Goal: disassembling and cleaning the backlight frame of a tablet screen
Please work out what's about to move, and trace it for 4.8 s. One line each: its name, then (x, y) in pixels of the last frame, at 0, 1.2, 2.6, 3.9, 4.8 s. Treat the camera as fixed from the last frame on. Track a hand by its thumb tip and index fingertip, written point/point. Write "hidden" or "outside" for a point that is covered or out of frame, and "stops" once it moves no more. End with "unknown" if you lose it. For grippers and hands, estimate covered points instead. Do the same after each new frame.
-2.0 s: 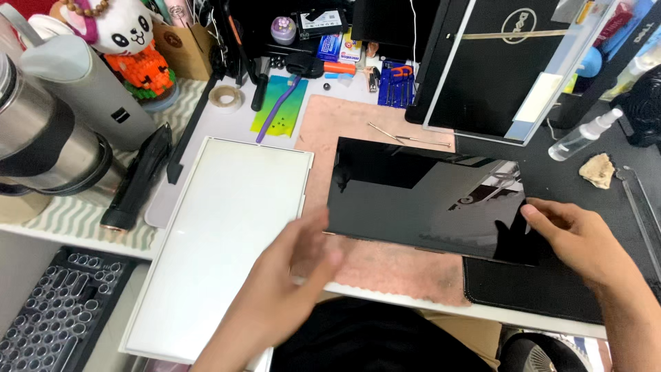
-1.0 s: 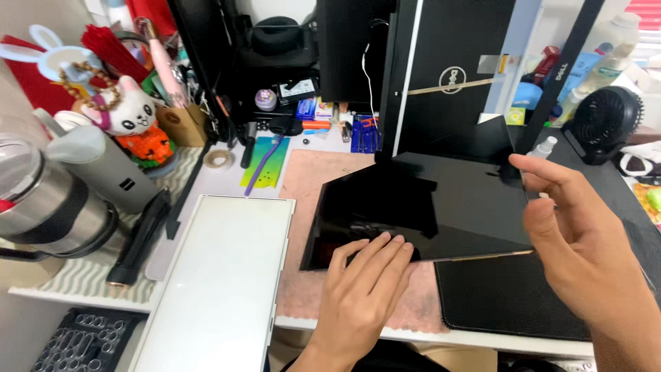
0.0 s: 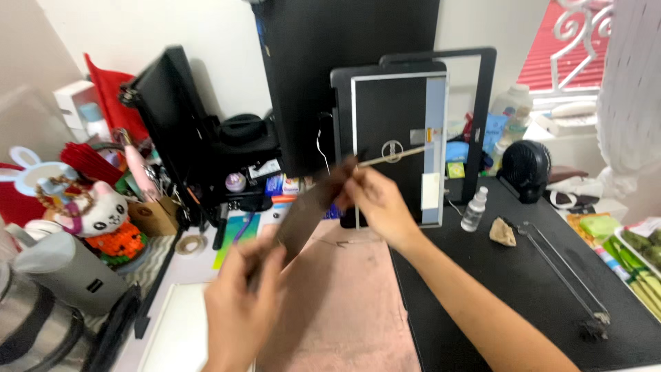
black LCD panel with green circuit board: (305, 217) (379, 150) (376, 176) stops
white plastic backlight frame: (186, 336) (186, 336) (186, 336) (300, 342) (395, 292)
translucent white diffuser sheet stack: (186, 336) (186, 336) (186, 336) (300, 342) (395, 292)
left hand: (280, 257)/(273, 243) (345, 147)/(341, 138) unknown
right hand: (348, 184)/(344, 189) (421, 125)/(423, 121) (311, 248)/(307, 245) (410, 289)/(391, 299) (489, 274)/(475, 286)

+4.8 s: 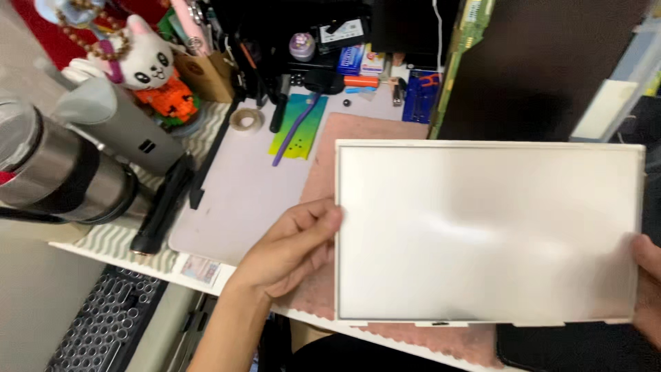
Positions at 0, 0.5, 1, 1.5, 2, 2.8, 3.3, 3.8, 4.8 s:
white plastic backlight frame: (487, 232) (463, 258) (464, 237) (439, 260) (417, 259) (414, 214) (408, 206) (424, 202) (409, 180)
translucent white diffuser sheet stack: (487, 232) (463, 258) (464, 237) (439, 260) (417, 264) (413, 219) (407, 213) (424, 207) (405, 181)
left hand: (337, 216)/(356, 218) (325, 258)/(359, 249) (294, 210)/(322, 189) (301, 177)/(331, 190) (305, 185)/(324, 187) (283, 152)/(298, 131) (316, 171)/(315, 156) (328, 170)/(329, 144) (279, 158)/(295, 148)

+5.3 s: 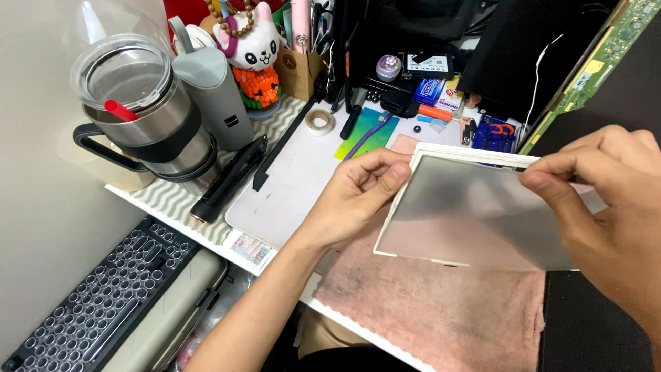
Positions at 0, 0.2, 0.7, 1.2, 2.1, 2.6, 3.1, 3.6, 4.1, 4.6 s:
white plastic backlight frame: (511, 215) (512, 222) (531, 214) (507, 234) (480, 255) (471, 260) (452, 266) (457, 271) (456, 267) (449, 254)
translucent white diffuser sheet stack: (511, 215) (512, 222) (531, 215) (508, 236) (485, 251) (474, 254) (458, 257) (461, 263) (457, 256) (454, 241)
left hand: (404, 172)/(418, 171) (403, 173)/(424, 165) (396, 225)/(410, 233) (373, 273)/(406, 274) (349, 256)/(381, 245) (350, 251)/(377, 238) (338, 259)/(364, 244) (375, 296)/(368, 294) (400, 320)/(396, 287) (407, 321)/(402, 300)
right hand: (531, 171)/(529, 178) (535, 175)/(532, 184) (590, 157)/(590, 167) (550, 167)/(554, 175) (496, 177)/(497, 187) (472, 172)/(470, 185) (477, 176)/(478, 193) (484, 190)/(477, 199) (486, 187)/(481, 191) (485, 181)/(481, 186)

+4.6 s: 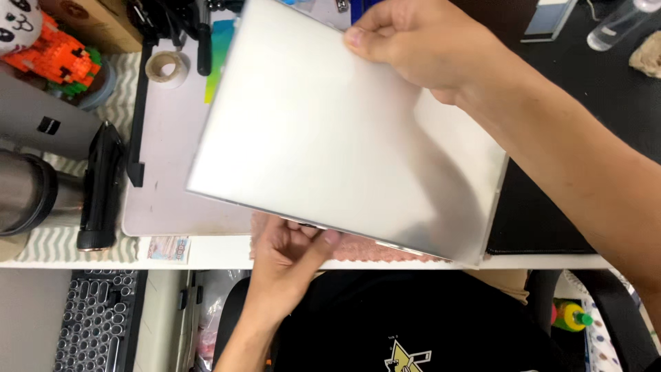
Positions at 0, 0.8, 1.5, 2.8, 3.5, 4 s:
white plastic backlight frame: (356, 145) (344, 145) (339, 150) (362, 168) stops
translucent white diffuser sheet stack: (351, 129) (344, 134) (368, 135) outside outside outside
left hand: (334, 236)/(319, 220) (355, 240)/(367, 253) (344, 187)/(332, 166) outside outside outside
right hand: (348, 40)/(350, 48) (342, 35)/(341, 44) (342, 40)/(353, 65) outside outside outside

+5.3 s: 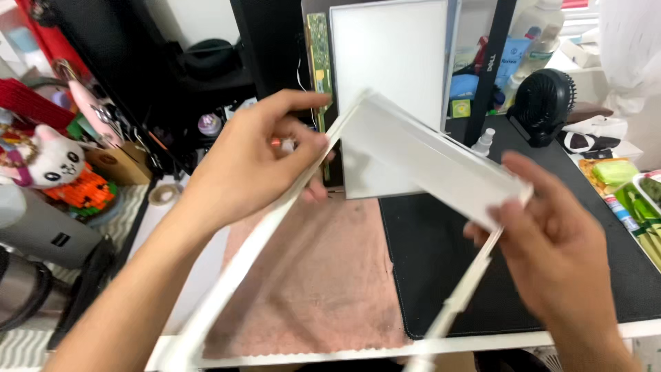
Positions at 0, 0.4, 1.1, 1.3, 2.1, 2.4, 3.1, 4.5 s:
white plastic backlight frame: (351, 258) (369, 288) (371, 294) (372, 298) (342, 309) (341, 331) (339, 336) (339, 341)
left hand: (325, 141)/(331, 105) (259, 215)/(271, 184) (249, 217)/(258, 200) (254, 225)/(259, 198) (255, 252)/(250, 194) (277, 252)/(272, 236) (280, 257)/(280, 234) (268, 253)/(266, 244)
right hand: (508, 204)/(508, 158) (407, 165)/(386, 166) (386, 188)/(363, 190) (392, 190)/(370, 189) (407, 209)/(393, 191) (387, 230)/(373, 222) (388, 234)/(374, 229) (397, 231)/(387, 223)

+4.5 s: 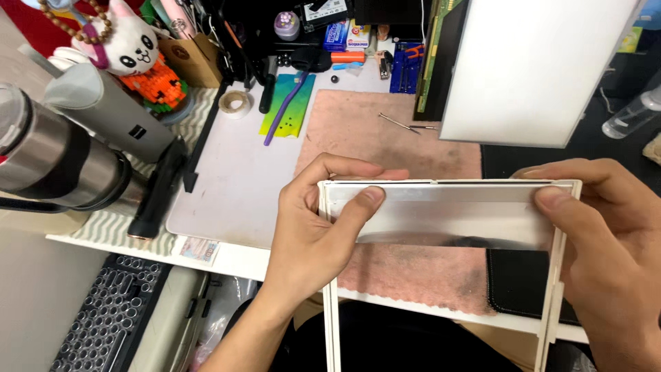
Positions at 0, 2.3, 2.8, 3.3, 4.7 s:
white plastic backlight frame: (439, 305) (402, 187) (413, 188) (429, 224) (436, 204)
left hand: (380, 187)/(378, 175) (345, 115)/(375, 135) (350, 118)/(365, 142) (350, 116)/(369, 121) (405, 141)/(413, 117)

